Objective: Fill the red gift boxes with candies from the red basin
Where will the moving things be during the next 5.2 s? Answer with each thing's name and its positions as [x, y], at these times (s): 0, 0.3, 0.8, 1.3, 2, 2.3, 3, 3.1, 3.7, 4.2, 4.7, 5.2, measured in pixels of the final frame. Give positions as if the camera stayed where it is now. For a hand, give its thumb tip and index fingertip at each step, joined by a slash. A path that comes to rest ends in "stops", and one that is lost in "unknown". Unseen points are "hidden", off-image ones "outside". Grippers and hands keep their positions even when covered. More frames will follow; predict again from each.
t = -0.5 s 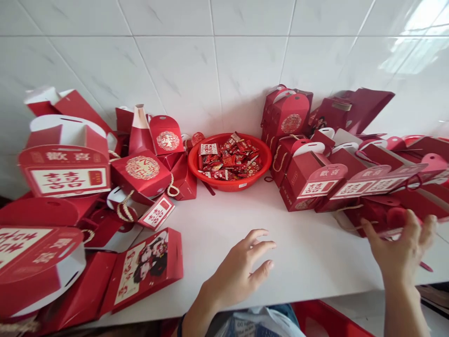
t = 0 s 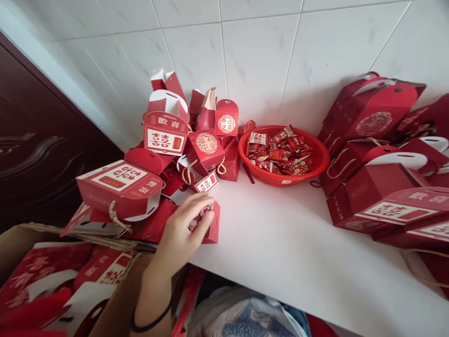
small red gift box with round gold emblem: [206, 151] [206, 151] [206, 149] [231, 160] [273, 214] [274, 217] [282, 220] [283, 221] [280, 205] stops
left hand: [211, 214]/[216, 203] [205, 205]/[206, 197] [213, 177]/[207, 166] [212, 163]/[215, 149] [262, 221]/[273, 181] [258, 220]/[265, 186] [263, 225]/[263, 194] [262, 224]/[263, 193] [258, 198]/[257, 183] [253, 186]/[256, 179] [263, 157]/[269, 159] [263, 168]/[269, 169]

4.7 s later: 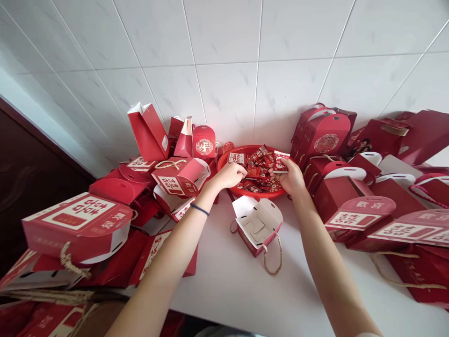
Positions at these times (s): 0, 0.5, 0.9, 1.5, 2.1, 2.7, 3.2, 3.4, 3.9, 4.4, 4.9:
bunch of red and white wrapped candies: [281, 162] [284, 161] [283, 161] [281, 159] [287, 157] [289, 158] [288, 158] [288, 158] [287, 158] [281, 157] [255, 186]
small red wrapped candy: hidden hidden hidden hidden hidden hidden hidden hidden [266, 169] [252, 207] [256, 235]
left hand: [239, 177]/[246, 179] [241, 188]/[248, 188] [256, 184]/[254, 185] [265, 162]/[264, 169] unknown
right hand: [277, 157]/[275, 161] [282, 155]/[278, 159] [280, 156]/[278, 160] [272, 159]/[277, 157] [279, 157]/[285, 158] [281, 156]/[286, 156] [280, 156]/[285, 156] [280, 157]/[285, 156] [280, 157]/[285, 156] [273, 162]/[277, 154] [252, 200]/[251, 194]

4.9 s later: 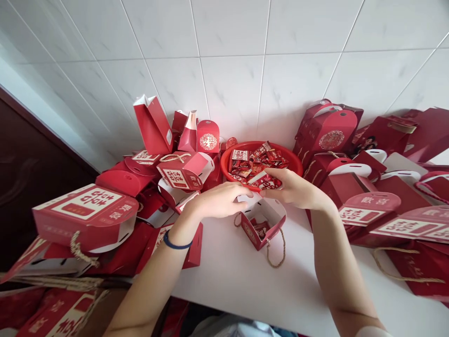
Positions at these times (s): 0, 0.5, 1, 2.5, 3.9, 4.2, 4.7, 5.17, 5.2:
small red gift box with round gold emblem: [262, 222] [262, 221] [261, 224] [277, 239] [407, 268] [399, 267] stops
red gift box with double-happiness label and rope handle: [184, 171] [184, 171] [184, 171] [184, 171] [184, 171] [184, 171] [185, 172] [210, 190] [218, 199]
bunch of red and white wrapped candies: [262, 180] [259, 223] [259, 223] hidden hidden hidden hidden hidden hidden
left hand: [248, 204]/[253, 202] [240, 215]/[252, 207] [241, 226]/[252, 212] [275, 233]/[279, 225] [280, 258]/[287, 253] [220, 218]/[228, 213] [195, 185]/[197, 172] [188, 177]/[192, 165] [196, 181]/[198, 170]
right hand: [258, 194]/[257, 188] [266, 197]/[260, 186] [280, 217]/[275, 199] [269, 258]/[283, 227] [384, 270]/outside [386, 276]/outside [294, 239]/[296, 229] [280, 235]/[281, 216] [279, 235]/[281, 215]

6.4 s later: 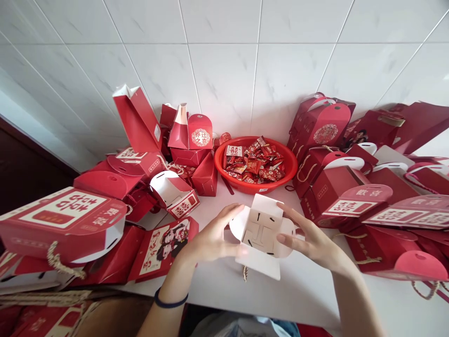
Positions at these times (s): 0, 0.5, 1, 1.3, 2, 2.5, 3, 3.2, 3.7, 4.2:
red gift box with double-happiness label and rope handle: [262, 234] [259, 219] stops
bunch of red and gold wrapped candies: hidden hidden hidden [262, 157] [284, 151] [285, 151] [289, 150] [291, 150] stops
left hand: [247, 249]/[248, 206] [244, 225]/[242, 193] [236, 223]/[236, 198] [237, 210]/[241, 196] [234, 158]/[243, 158] [247, 156]/[244, 160] [254, 145]/[252, 148] [256, 147]/[259, 150] [272, 167]/[273, 160] [272, 155]/[267, 156]
right hand: [277, 232]/[272, 205] [277, 208]/[274, 196] [260, 152]/[262, 147] [257, 156]/[259, 156] [279, 142]/[277, 144] [279, 142]/[276, 144] [283, 141]/[283, 143] [285, 141]/[286, 143] stops

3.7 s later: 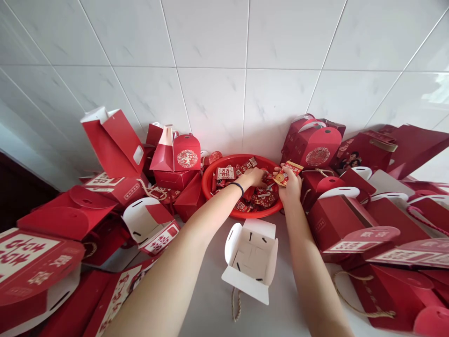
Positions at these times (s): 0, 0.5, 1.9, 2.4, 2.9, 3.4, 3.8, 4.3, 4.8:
red gift box with double-happiness label and rope handle: [250, 258] [250, 258] [250, 258] [252, 262] [252, 259] [256, 265] [261, 271] stops
bunch of red and gold wrapped candies: [286, 173] [286, 173] [269, 220] [258, 233] [249, 272] [249, 272] [249, 272] hidden hidden
small red wrapped candy: hidden [257, 169] [259, 269] [259, 269] hidden hidden hidden hidden hidden
left hand: [265, 189]/[267, 181] [264, 176]/[260, 178] [240, 246]/[250, 237] [231, 261]/[239, 242] [229, 268]/[235, 243] [242, 295]/[243, 257] [237, 270]/[233, 269] [238, 263]/[243, 245] [254, 281]/[260, 262]
right hand: [280, 166]/[284, 165] [280, 166]/[282, 165] [258, 233]/[253, 212] [247, 234]/[249, 235] [273, 245]/[273, 236] [267, 281]/[273, 246] [291, 277]/[288, 254] [281, 292]/[268, 274] [263, 273]/[273, 240]

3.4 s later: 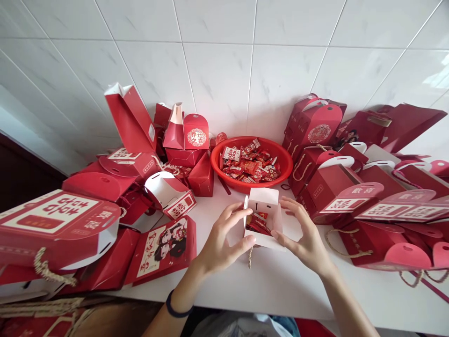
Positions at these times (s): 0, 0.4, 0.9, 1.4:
left hand: [254, 237]/[253, 213] [248, 223]/[245, 222] [249, 218]/[253, 205] [262, 229]/[266, 219]
right hand: [273, 229]/[278, 204] [292, 226]/[290, 211] [285, 232]/[274, 224] [269, 225]/[276, 204]

